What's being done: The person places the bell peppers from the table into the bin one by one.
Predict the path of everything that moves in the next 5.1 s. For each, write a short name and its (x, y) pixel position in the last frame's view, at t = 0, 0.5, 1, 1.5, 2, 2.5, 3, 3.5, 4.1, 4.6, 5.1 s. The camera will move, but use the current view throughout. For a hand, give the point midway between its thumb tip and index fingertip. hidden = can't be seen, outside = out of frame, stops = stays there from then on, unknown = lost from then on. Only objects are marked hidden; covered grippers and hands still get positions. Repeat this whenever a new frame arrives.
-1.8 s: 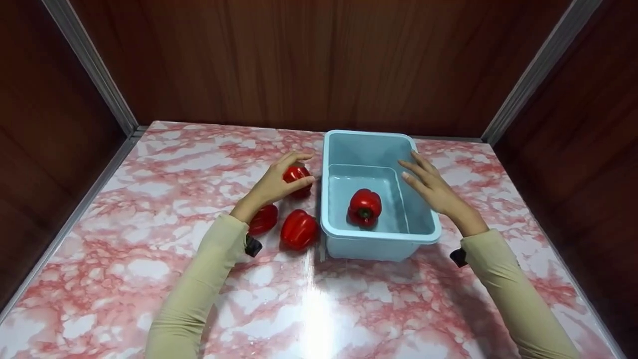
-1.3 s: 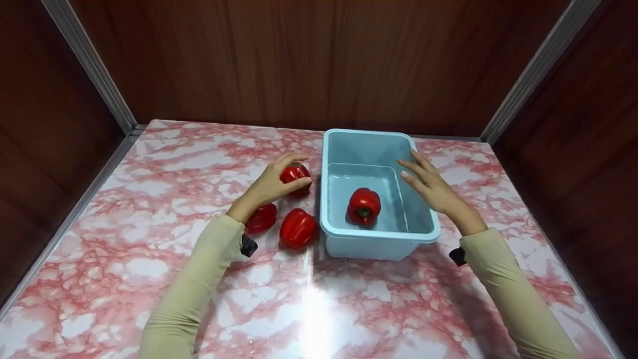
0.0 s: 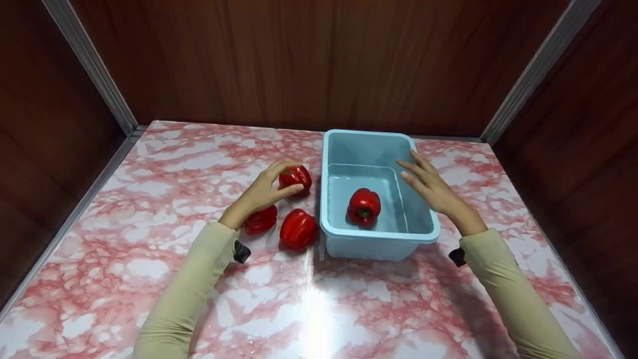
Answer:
left hand: (306, 172) (301, 177) (299, 180) (296, 184) (292, 185) (288, 187) (285, 190) (282, 194) (278, 201) (277, 206) (276, 207)

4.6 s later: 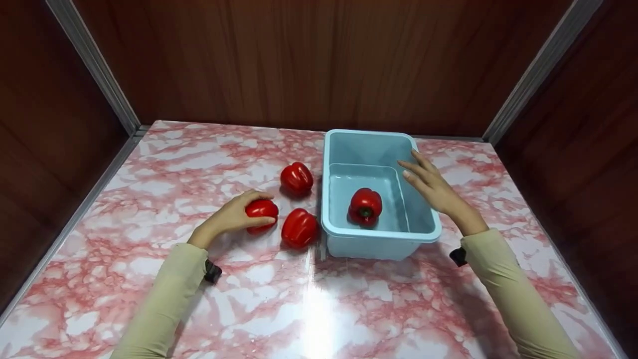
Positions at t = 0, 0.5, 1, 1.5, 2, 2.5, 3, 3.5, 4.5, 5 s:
red bell pepper: (262, 214) (261, 214) (262, 214) (265, 210) (267, 206) (270, 203) (273, 201) (274, 198) (278, 195) (280, 193)
left hand: (279, 206) (277, 207) (278, 206) (280, 201) (283, 197) (286, 195) (289, 192) (289, 189) (294, 186) (296, 184)

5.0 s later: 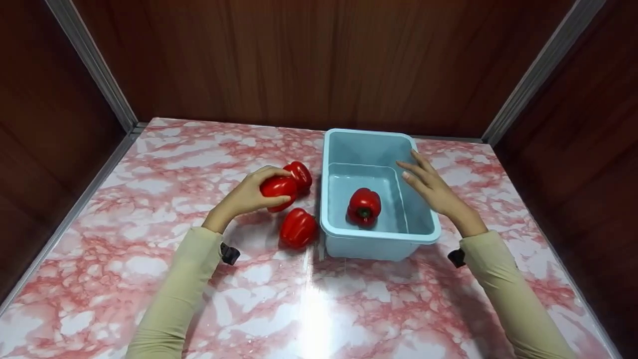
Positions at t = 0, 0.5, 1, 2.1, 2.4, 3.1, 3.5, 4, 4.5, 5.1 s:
red bell pepper: (279, 192) (280, 190) (281, 190) (283, 187) (285, 186) (288, 181) (290, 179) (291, 178) (292, 176) (294, 174)
left hand: (295, 183) (296, 182) (296, 181) (299, 177) (301, 177) (305, 172) (307, 170) (307, 169) stops

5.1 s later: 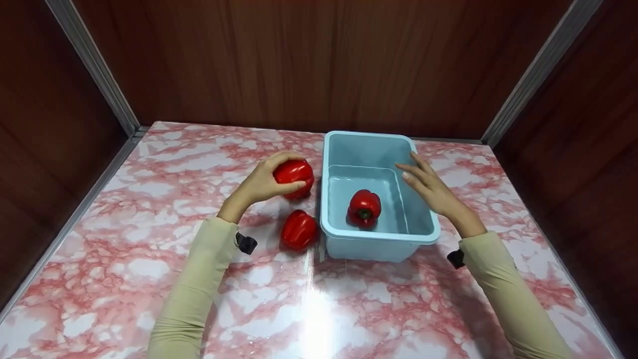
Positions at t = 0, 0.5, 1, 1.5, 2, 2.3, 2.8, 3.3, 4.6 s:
red bell pepper: (294, 176) (296, 174) (298, 173) (300, 171) (304, 169) (305, 169) (309, 168) (312, 166) (317, 164)
left hand: (310, 167) (312, 165) (314, 164) (317, 164) (320, 161) (321, 160) (323, 159) (326, 158) (333, 156)

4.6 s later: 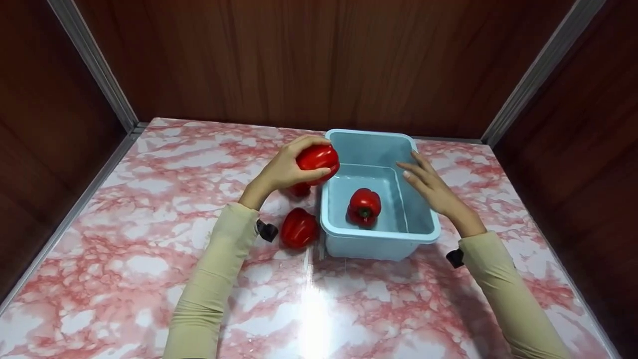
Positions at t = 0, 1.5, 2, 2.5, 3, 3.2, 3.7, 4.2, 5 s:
red bell pepper: (318, 162) (327, 160) (330, 160) (333, 160) (339, 161) (340, 162) (346, 164) (350, 166) (369, 224)
left hand: (334, 154) (344, 153) (346, 152) (350, 153) (356, 154) (357, 154) (364, 158) (367, 161) (357, 158)

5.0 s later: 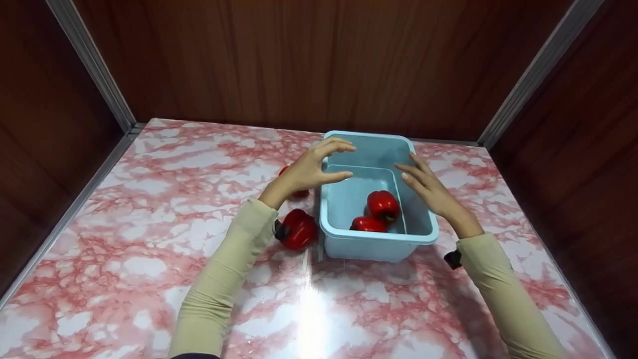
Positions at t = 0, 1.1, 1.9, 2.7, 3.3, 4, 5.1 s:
left hand: (357, 160) (338, 164) (329, 166) (324, 169) (321, 170) (317, 171) (314, 169)

